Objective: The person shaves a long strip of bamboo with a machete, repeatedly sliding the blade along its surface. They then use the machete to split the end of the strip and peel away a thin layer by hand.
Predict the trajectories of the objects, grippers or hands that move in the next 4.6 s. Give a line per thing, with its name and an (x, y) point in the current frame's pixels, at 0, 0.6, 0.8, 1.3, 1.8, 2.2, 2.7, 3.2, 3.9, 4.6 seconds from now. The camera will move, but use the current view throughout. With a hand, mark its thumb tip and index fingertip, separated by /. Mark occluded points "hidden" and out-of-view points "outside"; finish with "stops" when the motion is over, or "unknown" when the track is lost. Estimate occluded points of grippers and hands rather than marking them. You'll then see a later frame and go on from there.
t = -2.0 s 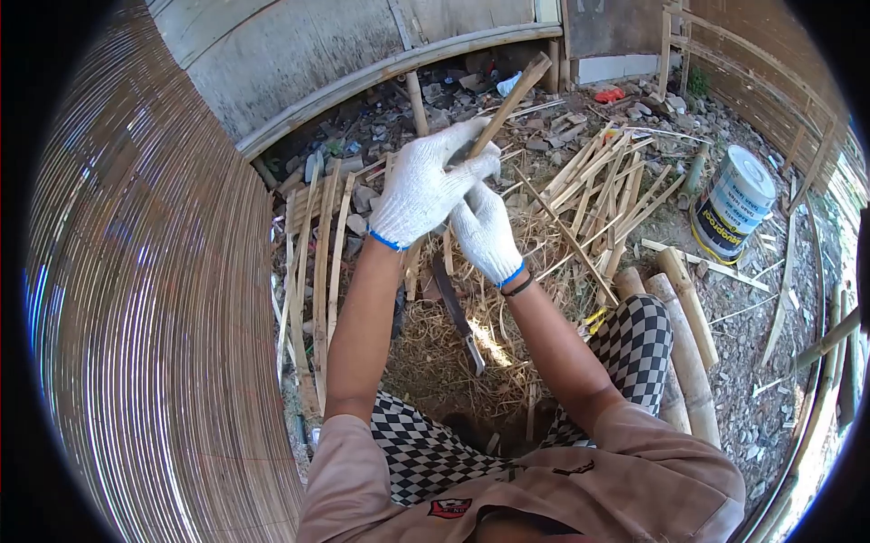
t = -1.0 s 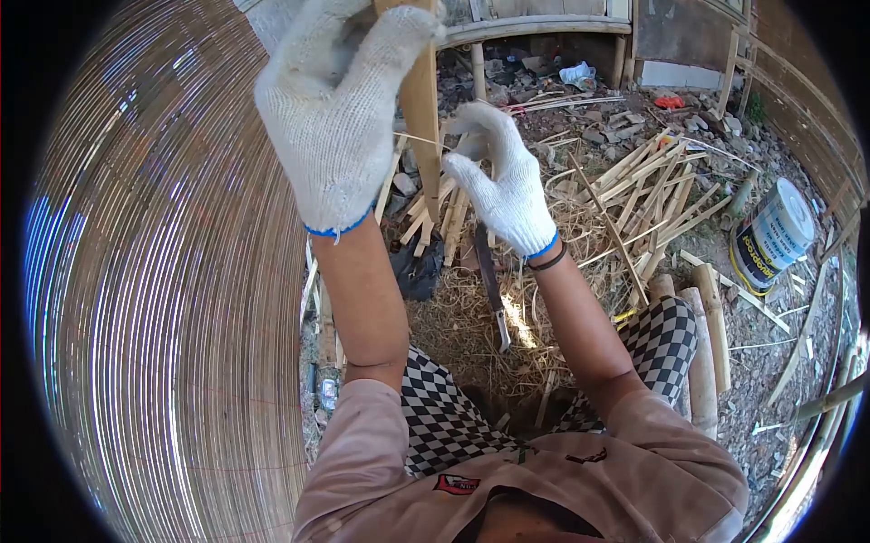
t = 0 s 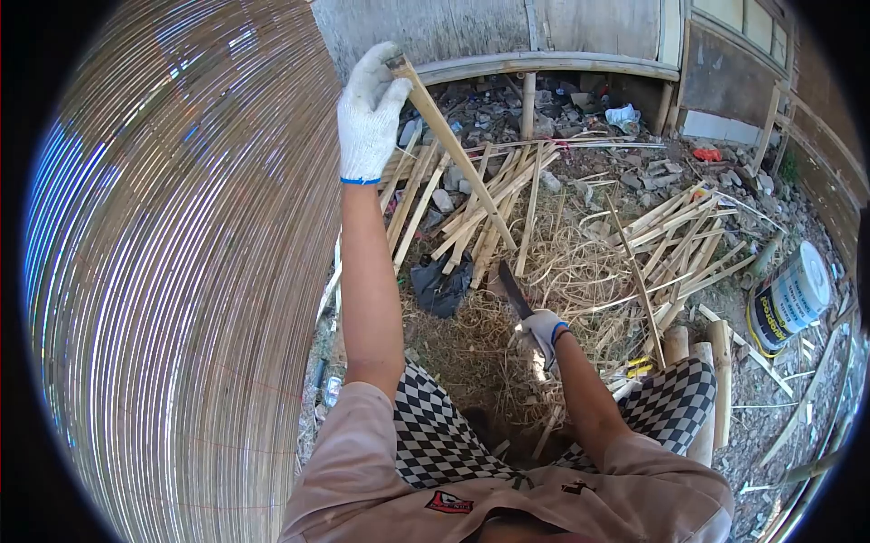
long flat bamboo strip: (459, 155) (441, 162) (445, 166) (448, 171) (455, 174) (451, 170) (439, 164) (434, 169) (438, 162) (437, 187)
dark-bladed machete: (518, 299) (524, 146) (457, 108) (408, 79) (451, 132) (443, 134) (434, 140) (424, 149) (454, 163) (535, 253)
left hand: (407, 81)/(393, 53) (404, 83)/(399, 61) (413, 92)/(408, 70) (421, 96)/(419, 75) (431, 89)/(429, 68) (418, 94)/(416, 74) (404, 90)/(402, 71) (398, 92)/(394, 72) (394, 88)/(389, 72) (316, 71)/(359, 86)
right hand: (524, 328)/(525, 333) (551, 207)/(549, 198) (508, 169)/(511, 153) (467, 142)/(486, 130) (483, 161)/(499, 152) (475, 164)/(489, 157) (465, 170)/(478, 162) (456, 169)/(470, 165) (473, 202)/(484, 198) (535, 279)/(537, 279)

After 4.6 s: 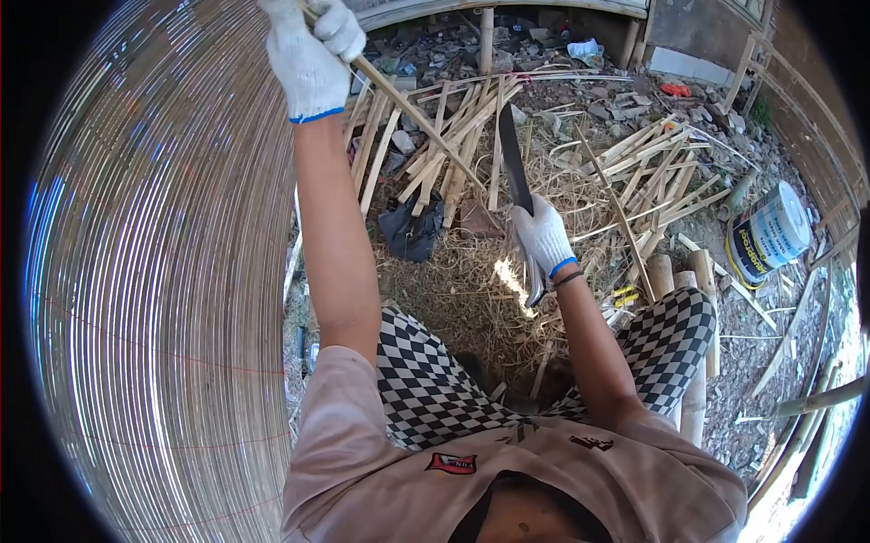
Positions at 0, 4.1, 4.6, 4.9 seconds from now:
long flat bamboo strip: (411, 111) hidden hidden (428, 93)
dark-bladed machete: (518, 181) hidden hidden (463, 162)

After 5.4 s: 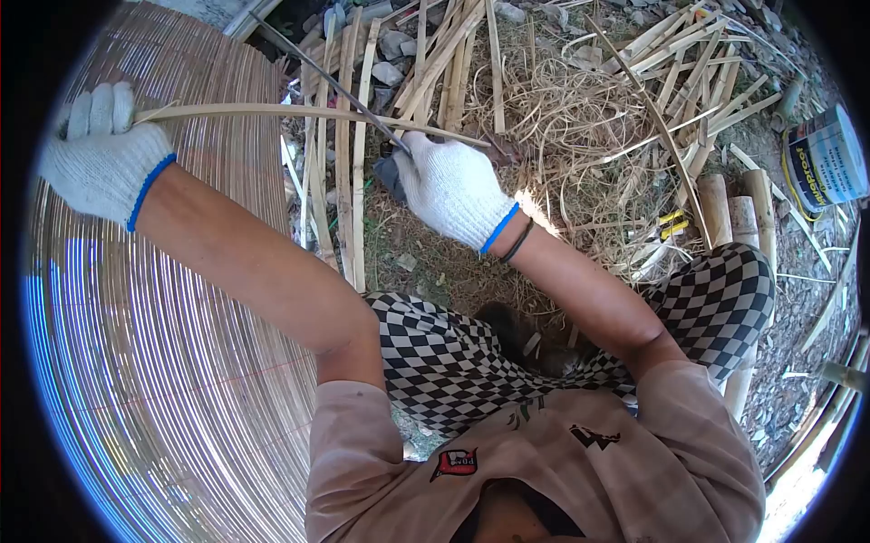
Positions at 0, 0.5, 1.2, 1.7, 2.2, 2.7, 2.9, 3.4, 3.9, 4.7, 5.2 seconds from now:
long flat bamboo strip: (302, 111) (305, 124) (307, 147) (313, 147) (268, 131) (272, 136) (287, 127) (315, 112) (313, 101) (333, 105) (326, 108)
dark-bladed machete: (370, 117) (379, 128) (485, 149) (504, 159) (441, 117) (436, 112) (382, 103) (434, 127) (460, 130) (459, 133) (448, 130)
right hand: (412, 159)/(425, 153) (429, 160)/(439, 156) (489, 179)/(497, 179) (507, 190)/(514, 193) (464, 159)/(468, 154) (450, 154)/(462, 156) (425, 157)/(438, 148) (442, 160)/(455, 158) (469, 171)/(479, 173) (464, 167)/(469, 169) (452, 156)/(460, 162)

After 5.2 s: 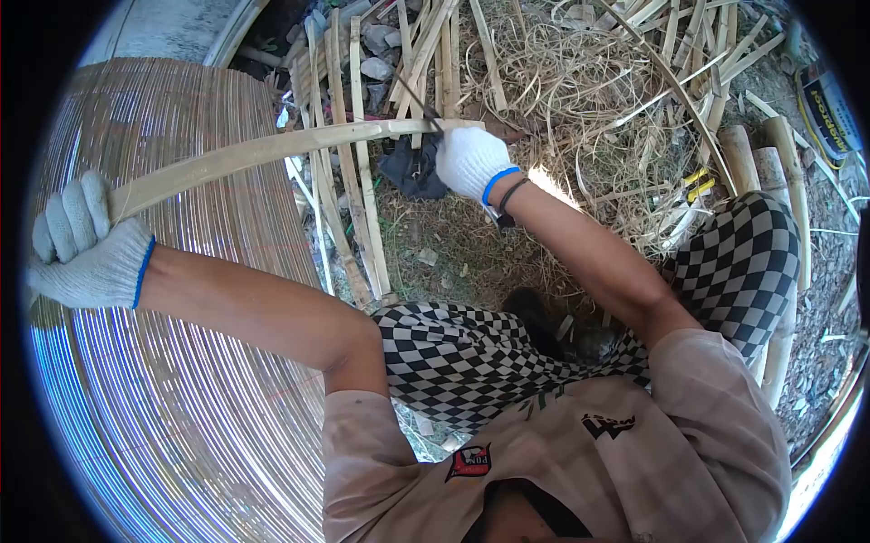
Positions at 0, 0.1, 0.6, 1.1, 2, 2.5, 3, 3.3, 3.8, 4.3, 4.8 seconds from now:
long flat bamboo strip: (279, 144) (277, 148) (282, 158) (284, 156) (268, 124) (251, 104) (272, 105) (288, 101) (306, 107) (296, 121) (248, 126)
dark-bladed machete: (434, 122) (383, 113) (414, 114) (460, 125) (492, 119) (339, 81) (369, 82) (362, 89) (473, 104) (469, 103) (499, 130)
right hand: (443, 150)/(453, 154) (433, 149)/(444, 148) (454, 149)/(463, 156) (485, 157)/(494, 158) (505, 150)/(504, 148) (396, 129)/(411, 113) (418, 130)/(429, 117) (416, 141)/(425, 126) (476, 143)/(479, 144) (482, 142)/(488, 141) (502, 157)/(507, 156)

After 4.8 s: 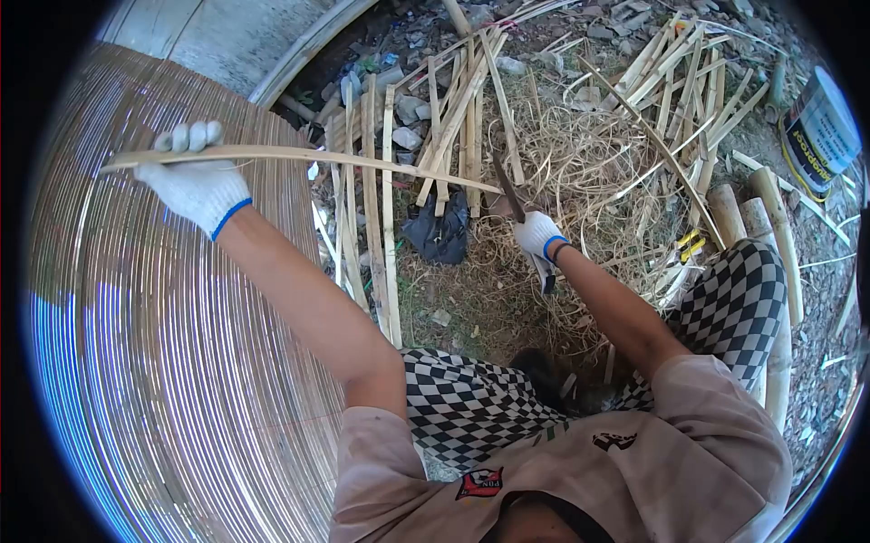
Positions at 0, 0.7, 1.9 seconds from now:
long flat bamboo strip: (319, 156) (338, 154) (334, 156)
dark-bladed machete: (514, 202) (468, 158) (480, 173)
left hand: (128, 184)/(171, 145) (151, 69)/(197, 67) (141, 121)/(174, 116)
right hand: (515, 226)/(520, 227) (480, 197)/(493, 190) (492, 206)/(497, 194)

